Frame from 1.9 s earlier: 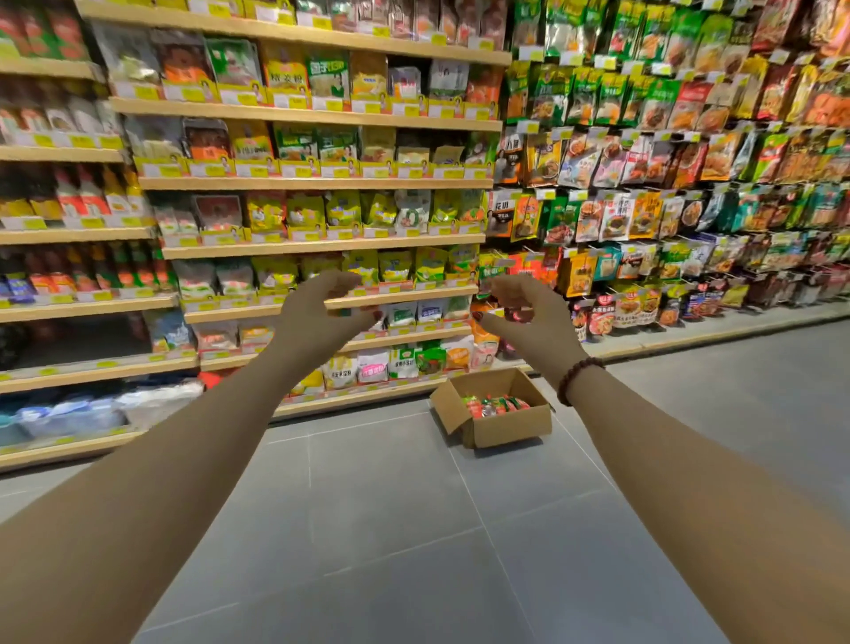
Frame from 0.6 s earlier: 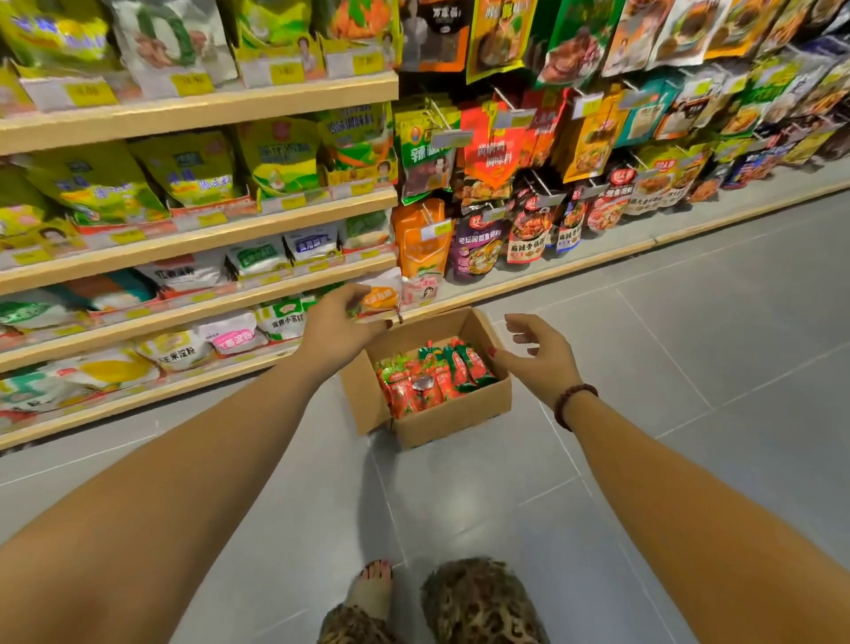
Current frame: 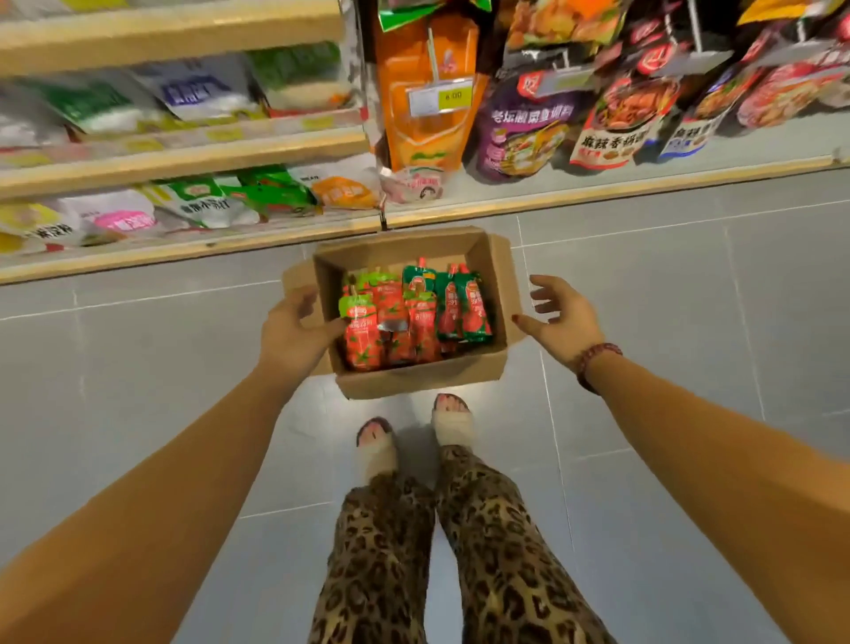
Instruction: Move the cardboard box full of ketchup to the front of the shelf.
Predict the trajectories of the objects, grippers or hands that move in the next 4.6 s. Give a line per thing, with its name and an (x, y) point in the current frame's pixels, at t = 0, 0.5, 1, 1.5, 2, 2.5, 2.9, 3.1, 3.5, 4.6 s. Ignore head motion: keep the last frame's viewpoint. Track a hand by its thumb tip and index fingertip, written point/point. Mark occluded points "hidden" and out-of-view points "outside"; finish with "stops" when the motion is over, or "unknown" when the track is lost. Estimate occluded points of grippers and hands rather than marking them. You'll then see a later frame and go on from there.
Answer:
open cardboard box: (409, 313) (406, 313) (407, 314) (410, 316) (360, 326) (19, 474) outside outside outside outside
green ketchup pouch: (471, 305) (471, 305) (473, 309) (476, 312) (442, 299) (128, 346) outside outside outside outside
green ketchup pouch: (449, 305) (449, 306) (451, 310) (451, 313) (412, 308) (101, 383) outside outside outside outside
green ketchup pouch: (420, 281) (419, 283) (420, 285) (422, 289) (368, 286) (6, 380) outside outside outside outside
left hand: (347, 318)/(318, 287) (352, 343)/(317, 297) (336, 343)/(325, 298) (328, 341)/(318, 287) (247, 389)/(208, 324) outside outside outside outside outside
right hand: (511, 315)/(529, 280) (482, 321)/(495, 280) (493, 309)/(497, 266) (499, 310)/(496, 259) (471, 289)/(452, 220) (104, 298)/outside outside outside outside outside

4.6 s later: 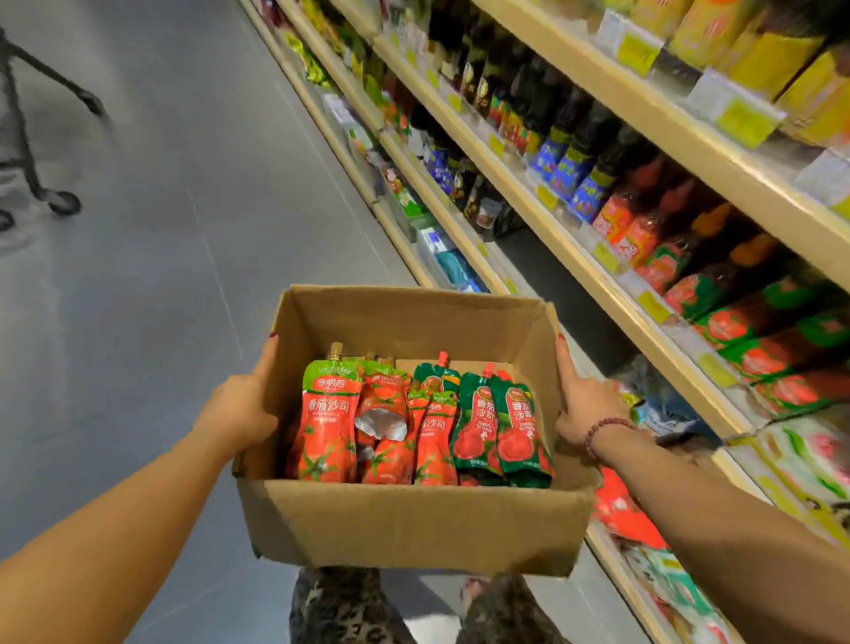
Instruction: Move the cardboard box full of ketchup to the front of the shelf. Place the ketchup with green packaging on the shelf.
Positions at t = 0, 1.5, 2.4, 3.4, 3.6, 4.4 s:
open cardboard box: (417, 432) (401, 364) (427, 380) stops
green ketchup pouch: (519, 432) (428, 422) (451, 427) (451, 433) (451, 433) (449, 442)
green ketchup pouch: (477, 425) (418, 413) (444, 419) stops
green ketchup pouch: (437, 380) (425, 390) (452, 399) stops
left hand: (263, 415)/(272, 328) (365, 309)/(400, 288) (388, 337)/(417, 320) (442, 410)/(473, 400) (435, 430)/(469, 416) (444, 446)/(469, 442)
right hand: (552, 415)/(567, 330) (432, 439)/(472, 415) (447, 451)/(484, 431) (453, 430)/(495, 425) (457, 439)/(492, 427) (461, 434)/(489, 427)

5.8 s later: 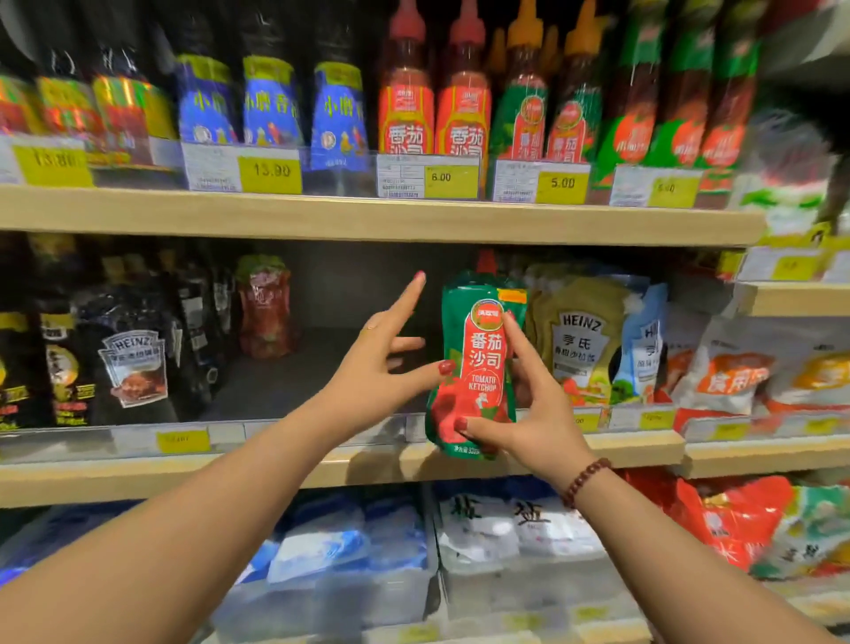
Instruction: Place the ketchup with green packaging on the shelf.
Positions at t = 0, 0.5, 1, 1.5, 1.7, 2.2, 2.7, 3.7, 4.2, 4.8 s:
green ketchup pouch: (478, 365) (488, 319) (476, 336) (486, 329) (484, 328) (483, 326) (470, 319) stops
left hand: (452, 368)/(428, 278) (440, 411)/(420, 413) (435, 421)/(414, 422) (434, 422)/(413, 425) (434, 418)/(414, 423) (434, 417)/(412, 423) (460, 503)/(461, 473) outside outside outside/(455, 568)
right hand: (458, 425)/(497, 316) (469, 365)/(498, 307) (472, 393)/(499, 364) (481, 384)/(506, 336) (481, 375)/(505, 329) (491, 372)/(504, 344) (514, 602)/(507, 545) outside outside outside/(503, 585)

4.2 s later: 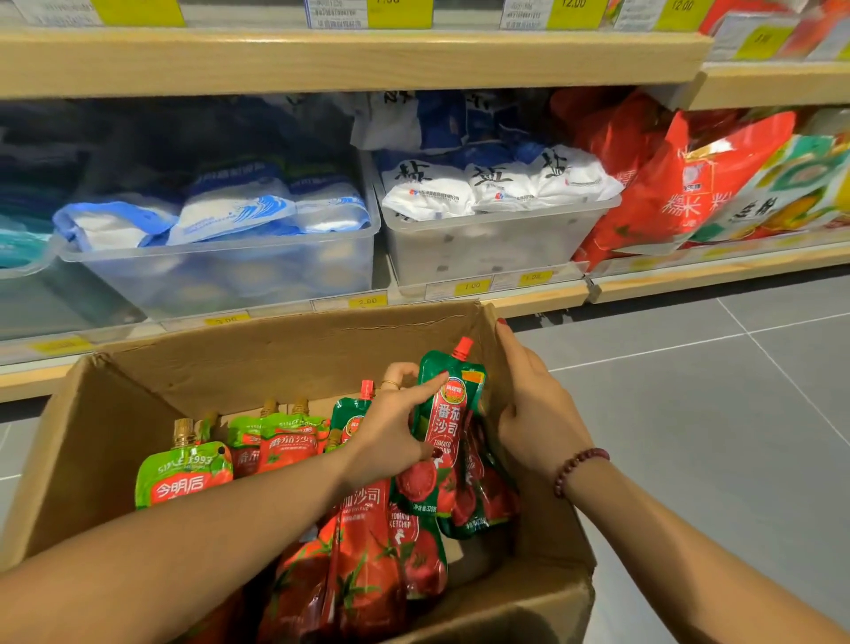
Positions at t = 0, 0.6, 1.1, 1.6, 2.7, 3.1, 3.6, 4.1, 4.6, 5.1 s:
green ketchup pouch: (442, 432) (410, 255) outside outside outside outside outside stops
green ketchup pouch: (487, 485) (487, 485) (487, 485) (487, 485) (487, 485) (487, 485) (487, 485) (487, 485) (487, 485) (469, 437)
left hand: (436, 447)/(448, 374) (408, 285)/(395, 176) outside outside outside outside/(283, 6) outside (411, 270)/(413, 239) (443, 445)/(434, 399) (453, 450)/(446, 402)
right hand: (491, 402)/(496, 319) (422, 342)/(459, 187) (343, 29)/outside outside outside outside outside (471, 392)/(489, 298) (492, 415)/(500, 328) (488, 421)/(501, 330)

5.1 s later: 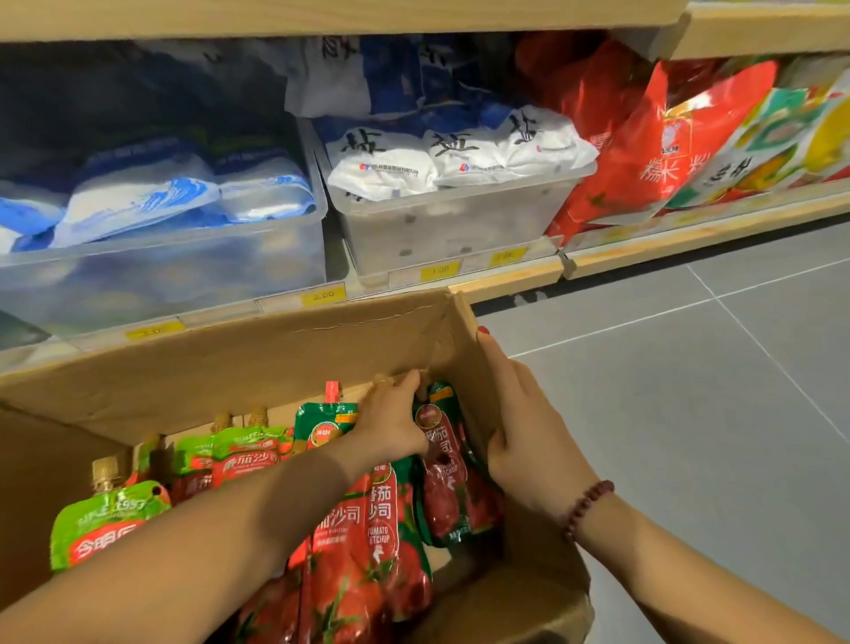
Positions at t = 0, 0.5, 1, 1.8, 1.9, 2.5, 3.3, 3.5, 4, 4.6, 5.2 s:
green ketchup pouch: (448, 462) (447, 462) (378, 329) outside outside outside outside outside outside outside outside
left hand: (431, 450)/(420, 399) (441, 417)/(457, 375) (368, 273)/(380, 232) outside outside outside outside outside outside outside (322, 368)/(322, 348)
right hand: (467, 424)/(476, 326) (478, 421)/(473, 324) (394, 401)/(425, 233) outside unknown

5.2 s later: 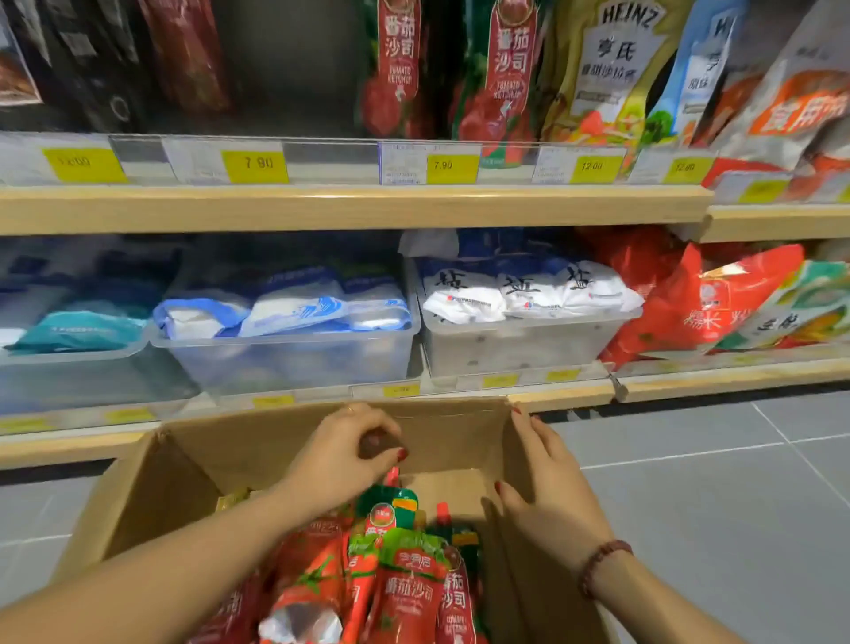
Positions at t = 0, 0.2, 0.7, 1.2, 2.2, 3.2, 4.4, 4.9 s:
green ketchup pouch: (386, 513) (393, 506) (389, 510) (395, 512) (426, 146) outside (387, 39) (384, 32)
left hand: (397, 453)/(400, 437) (392, 511)/(392, 478) (381, 534)/(387, 489) (395, 521)/(416, 471) (424, 85)/(451, 1) (342, 172)/(318, 167) stops
right hand: (492, 474)/(516, 399) (500, 482)/(516, 405) (508, 483)/(516, 409) (520, 487)/(518, 408) (383, 261)/(489, 83) (377, 44)/outside (411, 117)/outside (400, 123)/outside

